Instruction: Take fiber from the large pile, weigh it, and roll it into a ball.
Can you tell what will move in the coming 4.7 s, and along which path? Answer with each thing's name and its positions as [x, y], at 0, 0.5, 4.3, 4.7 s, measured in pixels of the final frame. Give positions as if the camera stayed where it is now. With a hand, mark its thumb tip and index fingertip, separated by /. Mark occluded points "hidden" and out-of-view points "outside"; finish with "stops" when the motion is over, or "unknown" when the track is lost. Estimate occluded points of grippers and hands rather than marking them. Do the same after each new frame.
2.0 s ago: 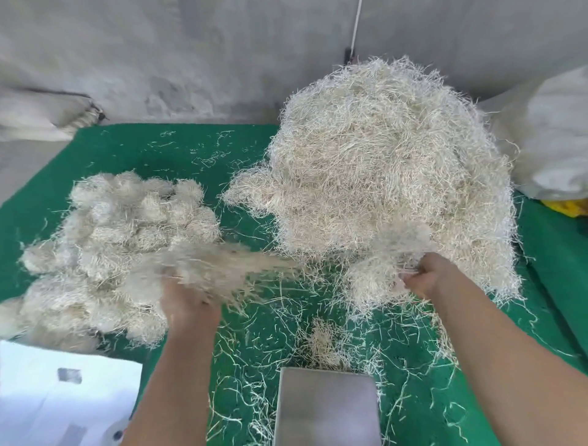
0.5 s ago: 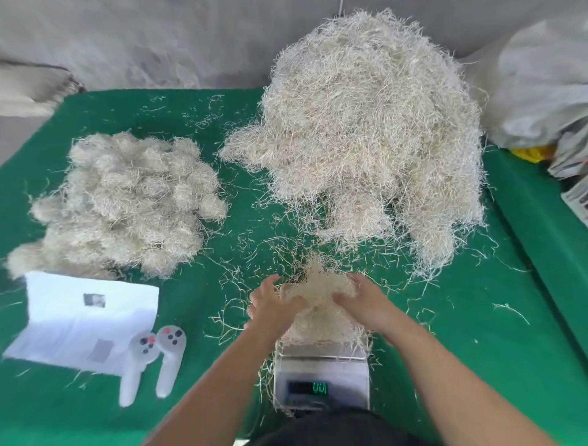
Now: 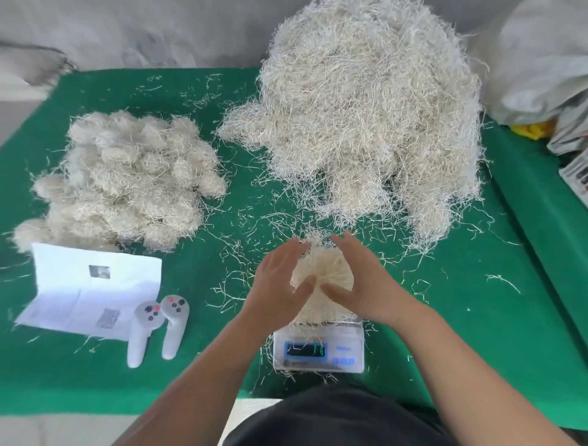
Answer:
bunch of pale fiber: [321, 280] [324, 287] [337, 139] [344, 148]
left hand: [314, 274]/[308, 241] [316, 301]/[318, 260] unknown
right hand: [321, 284]/[332, 231] [323, 302]/[333, 244] [376, 86]/[361, 101] [351, 100]/[327, 152]

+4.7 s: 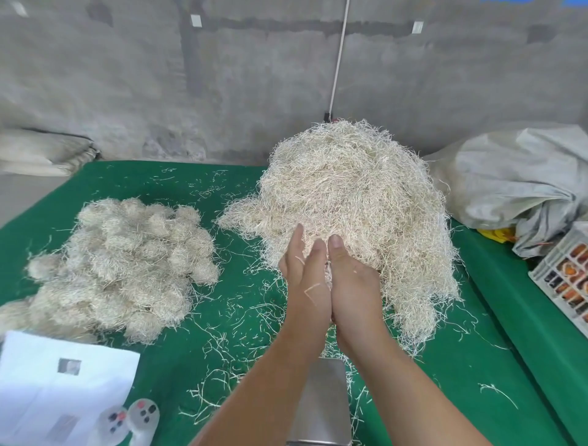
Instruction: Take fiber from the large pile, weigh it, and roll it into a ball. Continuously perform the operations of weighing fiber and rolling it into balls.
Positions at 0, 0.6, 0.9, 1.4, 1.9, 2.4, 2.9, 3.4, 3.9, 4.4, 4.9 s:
bunch of pale fiber: [326, 271] [291, 248] [173, 223] hidden hidden hidden hidden hidden hidden hidden hidden
bunch of pale fiber: hidden [345, 271] [345, 271] [345, 271] [338, 271] [324, 274] [316, 308] [314, 329] [304, 382] [310, 374] [308, 390]
right hand: [331, 235]/[313, 270] [291, 243]/[303, 219] [290, 272]/[307, 241] [301, 301]/[308, 283] [340, 309]/[363, 265] [324, 313]/[323, 299] [303, 333]/[295, 306] [299, 344]/[289, 341] [310, 372]/[322, 349] [326, 370]/[330, 333] [320, 396]/[320, 367]

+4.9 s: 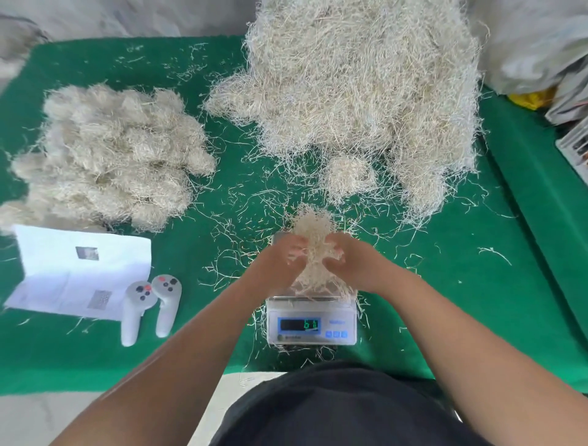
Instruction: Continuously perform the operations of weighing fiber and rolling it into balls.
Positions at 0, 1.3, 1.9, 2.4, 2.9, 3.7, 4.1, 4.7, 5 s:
small tuft of pale fiber: [347, 177] [348, 174] [326, 163] [320, 206] [329, 231] hidden hidden hidden hidden
left hand: [303, 258]/[305, 242] [307, 196]/[312, 183] [331, 147]/[336, 165] [301, 191]/[297, 207] [296, 225]/[287, 201] [289, 240]/[293, 213] [303, 232]/[310, 210] [300, 293]/[313, 236] [291, 283]/[313, 241]
right hand: [326, 260]/[326, 238] [330, 203]/[331, 187] [314, 191]/[328, 147] [339, 194]/[339, 190] [375, 207]/[374, 205] [332, 234]/[344, 220] [321, 241]/[328, 201] [317, 271]/[321, 228] [327, 258]/[343, 218]

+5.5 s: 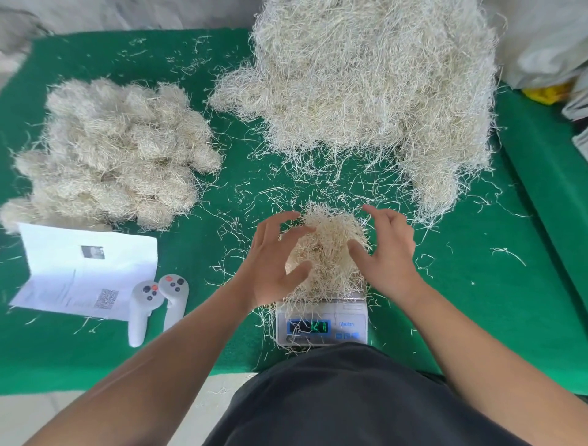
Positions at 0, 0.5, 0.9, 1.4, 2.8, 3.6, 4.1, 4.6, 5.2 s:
bunch of pale fiber: [326, 256] [326, 256] [322, 254] [323, 253] [373, 97] [380, 104] [357, 118] [365, 91] hidden
left hand: [309, 260]/[313, 227] [299, 250]/[306, 230] [300, 248]/[308, 231] [310, 250]/[299, 224] [377, 46]/[382, 68] [366, 78]/[340, 59] [352, 65]/[374, 94] [367, 73]/[347, 39] [347, 121]/[366, 129]
right hand: [350, 240]/[365, 206] [351, 237]/[360, 212] [342, 232]/[355, 214] [335, 240]/[353, 214] [356, 46]/[356, 27] [392, 19]/[356, 67] [343, 111]/[349, 73] [375, 71]/[343, 91] [348, 103]/[322, 135]

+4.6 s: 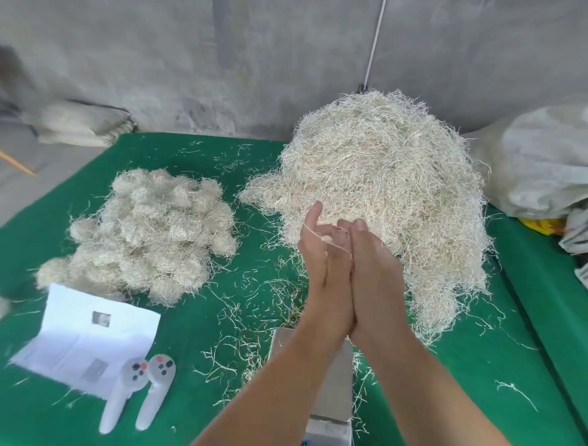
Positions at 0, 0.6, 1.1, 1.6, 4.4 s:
left hand: [340, 232]/[329, 205] [332, 251]/[350, 258] [196, 199]/[164, 150] [310, 299]/[312, 274] [311, 221]/[328, 231]
right hand: [348, 227]/[324, 238] [332, 241]/[313, 258] [278, 258]/[293, 227] [377, 314]/[401, 283] [329, 259]/[321, 259]

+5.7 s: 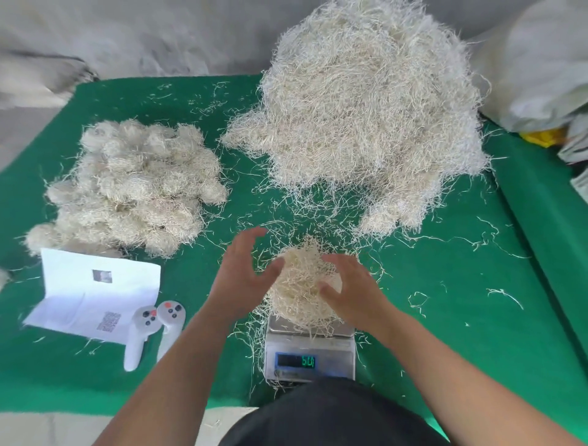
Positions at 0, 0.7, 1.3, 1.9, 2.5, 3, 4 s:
bunch of pale fiber: [303, 285] [308, 292] [307, 278] [326, 178] [347, 176] [361, 170] [366, 155]
left hand: [283, 257]/[270, 232] [302, 275]/[309, 260] [309, 275]/[295, 253] [320, 188]/[318, 171] [345, 147]/[358, 152] [327, 142]/[356, 152] [357, 129]/[370, 144]
right hand: [317, 283]/[323, 252] [313, 289]/[318, 241] [312, 307]/[314, 285] [318, 189]/[304, 187] [341, 157]/[324, 185] [388, 145]/[348, 147] [370, 143]/[357, 120]

